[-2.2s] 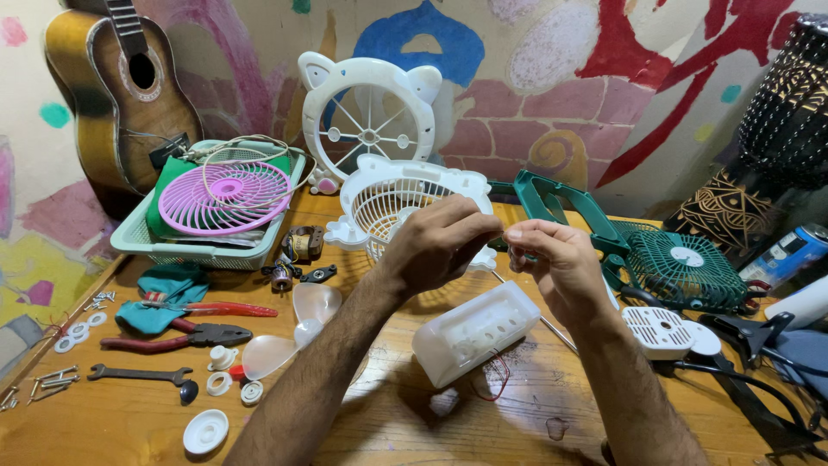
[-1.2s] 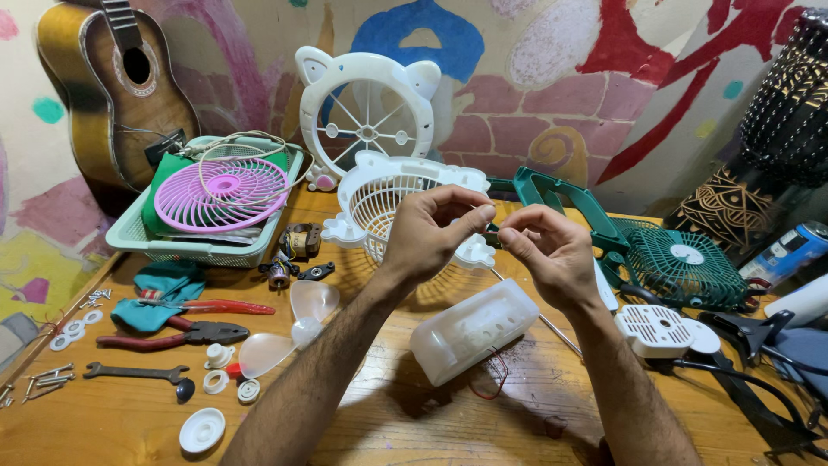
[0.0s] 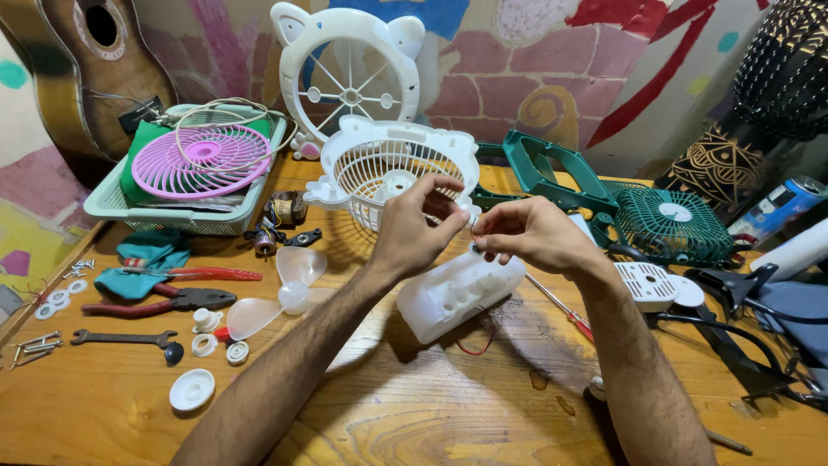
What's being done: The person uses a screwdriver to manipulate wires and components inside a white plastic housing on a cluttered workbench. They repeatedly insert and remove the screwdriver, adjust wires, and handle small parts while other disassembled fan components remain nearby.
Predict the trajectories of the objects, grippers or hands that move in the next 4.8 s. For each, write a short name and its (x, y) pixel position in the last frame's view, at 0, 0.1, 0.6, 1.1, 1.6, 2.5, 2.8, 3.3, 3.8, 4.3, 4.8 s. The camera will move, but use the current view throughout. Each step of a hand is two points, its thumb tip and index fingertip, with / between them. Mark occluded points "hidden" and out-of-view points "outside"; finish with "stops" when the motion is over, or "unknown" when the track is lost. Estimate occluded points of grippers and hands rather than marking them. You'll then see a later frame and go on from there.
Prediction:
white plastic housing: (459, 293) (459, 293) (453, 288) (452, 283) (450, 283) (451, 278) (453, 279) (454, 280) (454, 286) (459, 289) (462, 292)
small switch with thin wire: (475, 242) (477, 254) (470, 278) (466, 274) (467, 274) (463, 269) (465, 269) (466, 271) stops
left hand: (466, 214)/(460, 189) (461, 234)/(458, 218) (454, 281)/(450, 274) (457, 280)/(452, 273) (455, 288)/(460, 278) (453, 292)/(460, 275) (454, 295)/(460, 272) (457, 297)/(464, 281) (455, 302)/(463, 280) (459, 300)/(463, 281) (462, 311)/(468, 283)
right hand: (480, 245)/(473, 234) (478, 257)/(470, 248) (475, 279)/(474, 277) (472, 279)/(470, 269) (477, 279)/(474, 271) (467, 278)/(494, 263) (468, 280)/(495, 268) (470, 281)/(493, 267) (475, 280)/(483, 267) (480, 274)/(486, 268) (479, 268)/(484, 262)

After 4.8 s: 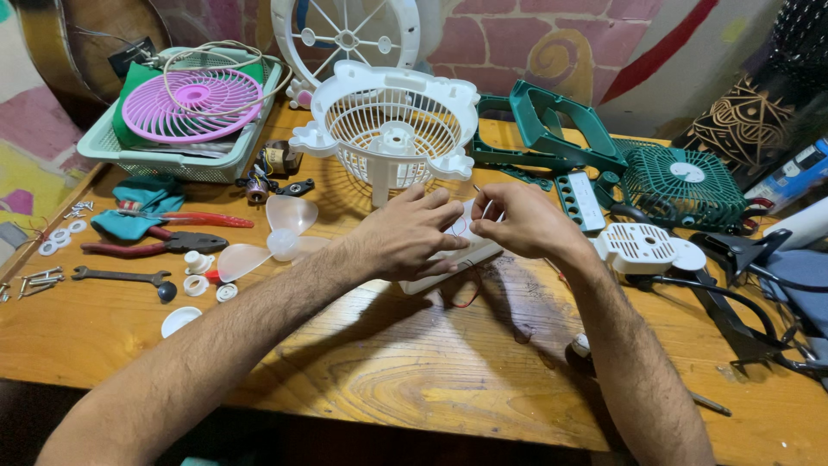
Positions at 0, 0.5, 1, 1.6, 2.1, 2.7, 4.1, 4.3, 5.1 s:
white plastic housing: (453, 249) (462, 240) (469, 237) (473, 230) (481, 225) (493, 220) (490, 226) (483, 238) (477, 243)
small switch with thin wire: (466, 230) (466, 230) (466, 230) hidden hidden (488, 195) (484, 216) (485, 227) (475, 231)
left hand: (455, 270)/(463, 243) (450, 281)/(467, 240) (448, 275)/(472, 246) (450, 235)/(469, 210) (453, 224)/(474, 201) (465, 237)/(490, 210) (462, 262)/(494, 239) (460, 269)/(492, 250) (452, 266)/(481, 250)
right hand: (475, 228)/(481, 222) (484, 281)/(480, 270) (476, 305)/(473, 300) (499, 286)/(490, 274) (538, 226)/(528, 218) (522, 238)/(519, 227) (529, 235)/(527, 230) (517, 231)/(519, 227) (518, 276)/(515, 273)

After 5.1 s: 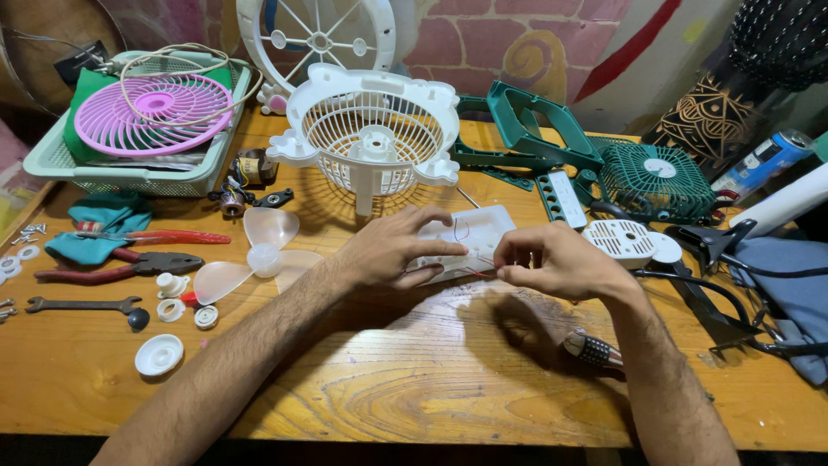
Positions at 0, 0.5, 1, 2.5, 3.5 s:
red-handled metal tool: (162, 237) (162, 237) (162, 237) (104, 248) outside
left hand: (437, 270)/(465, 252) (436, 273)/(460, 223) (377, 253)/(376, 229) outside outside
right hand: (503, 277)/(500, 274) (499, 276)/(488, 264) (417, 256)/(400, 240) (113, 256)/(118, 247) outside

